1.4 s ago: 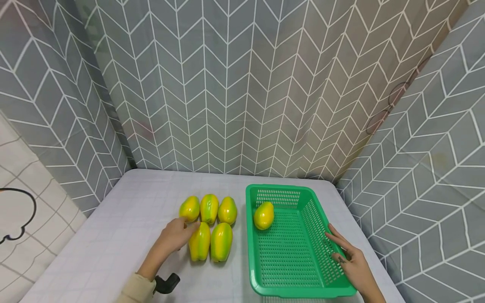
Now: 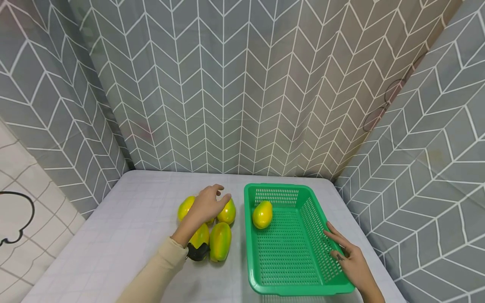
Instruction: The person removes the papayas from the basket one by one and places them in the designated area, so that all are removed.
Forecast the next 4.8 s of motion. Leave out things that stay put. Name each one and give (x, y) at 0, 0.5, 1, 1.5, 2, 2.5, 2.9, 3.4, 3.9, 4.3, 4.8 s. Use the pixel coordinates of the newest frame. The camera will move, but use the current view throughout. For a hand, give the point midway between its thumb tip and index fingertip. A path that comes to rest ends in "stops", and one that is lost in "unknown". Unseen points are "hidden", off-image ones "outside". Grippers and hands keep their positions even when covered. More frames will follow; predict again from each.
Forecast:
left hand: (224, 193) (246, 187) (261, 187) (270, 191) (273, 195) (271, 199) (270, 204) (270, 212) (272, 215) stops

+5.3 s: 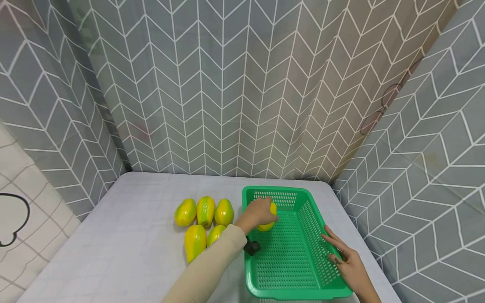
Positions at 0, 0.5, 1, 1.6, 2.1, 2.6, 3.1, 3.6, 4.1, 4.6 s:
yellow-green papaya: (267, 216) (266, 215) (261, 212) (242, 209) (222, 214) (204, 220) (184, 227) (176, 233) (171, 240) (172, 245)
left hand: (274, 211) (273, 208) (268, 203) (247, 200) (226, 204) (207, 210) (186, 215) (177, 221) (173, 228) (173, 233)

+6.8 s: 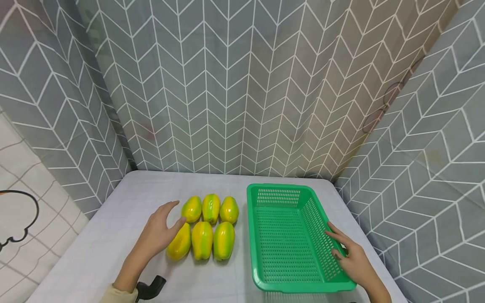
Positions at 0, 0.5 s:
left hand: (179, 213) (190, 199)
right hand: (327, 242) (324, 230)

